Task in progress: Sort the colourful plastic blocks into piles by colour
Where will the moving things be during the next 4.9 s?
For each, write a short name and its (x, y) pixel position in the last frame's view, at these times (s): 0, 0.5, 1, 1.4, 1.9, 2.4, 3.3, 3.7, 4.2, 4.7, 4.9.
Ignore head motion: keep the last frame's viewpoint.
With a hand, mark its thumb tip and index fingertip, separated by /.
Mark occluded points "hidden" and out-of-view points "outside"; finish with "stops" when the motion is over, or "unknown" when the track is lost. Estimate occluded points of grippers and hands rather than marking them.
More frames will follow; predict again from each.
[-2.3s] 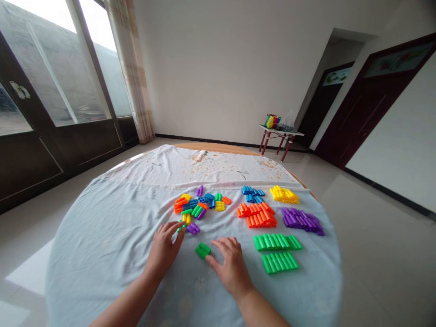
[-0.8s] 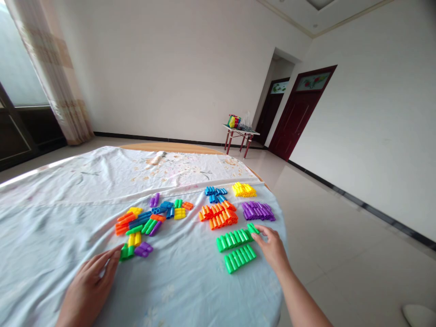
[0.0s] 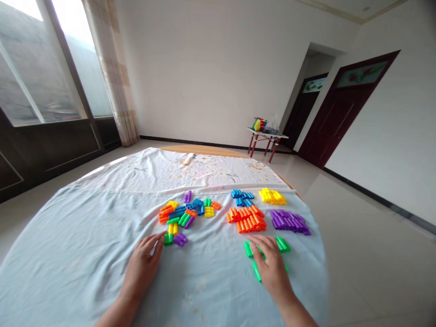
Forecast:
green plastic block: (168, 239) (168, 239) (169, 241) (176, 250) (176, 258) (191, 267) (206, 267) (239, 240) (273, 259) (268, 262) (268, 263)
purple plastic block: (181, 239) (181, 239) (181, 239) (195, 243) (201, 242) stops
yellow plastic block: (173, 228) (173, 228) (173, 228) (185, 242) (188, 244) (192, 241) stops
left hand: (165, 241)/(168, 234) (171, 244)/(169, 232) (166, 248)/(168, 237) (172, 255)/(176, 249) (172, 259)/(177, 254) (182, 275)/(187, 261) (165, 245)/(168, 238) stops
right hand: (254, 246)/(248, 238) (225, 259)/(216, 252) (226, 260)/(216, 251) (217, 260)/(204, 250) (192, 260)/(184, 247) (184, 281)/(187, 254) (205, 281)/(205, 261) (244, 251)/(240, 233) (276, 267)/(274, 251) (267, 277)/(266, 259) (270, 277)/(264, 259)

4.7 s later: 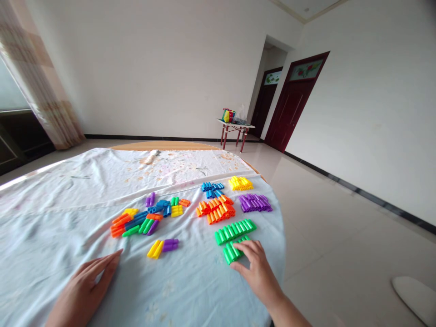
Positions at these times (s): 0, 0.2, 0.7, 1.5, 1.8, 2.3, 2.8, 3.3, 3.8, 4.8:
green plastic block: (146, 226) (146, 226) (146, 226) (146, 226) (146, 226) (146, 226) (152, 231) (163, 230) (186, 239) (189, 248)
right hand: (235, 262)/(233, 246) (237, 261)/(232, 247) (239, 257)/(236, 242) (242, 254)/(251, 252) (216, 248)/(217, 241) (152, 236)/(142, 228) (157, 234)/(149, 226) (164, 236)/(164, 217) (185, 245)/(185, 234) (185, 259)/(183, 237)

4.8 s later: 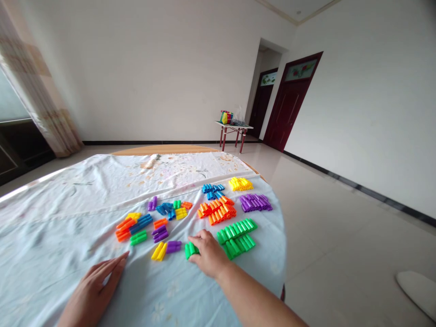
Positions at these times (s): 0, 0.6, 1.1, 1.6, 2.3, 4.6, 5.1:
green plastic block: (192, 249) (261, 231) (255, 236) stops
purple plastic block: (174, 246) (174, 246) (174, 246) (174, 246) (174, 250) (266, 196) (260, 196)
right hand: (189, 260)/(186, 239) (264, 239)/(257, 221) (261, 243)/(254, 224) (227, 241)/(220, 229) (174, 256)/(167, 243) (271, 200)/(264, 188) (257, 194)/(256, 191)

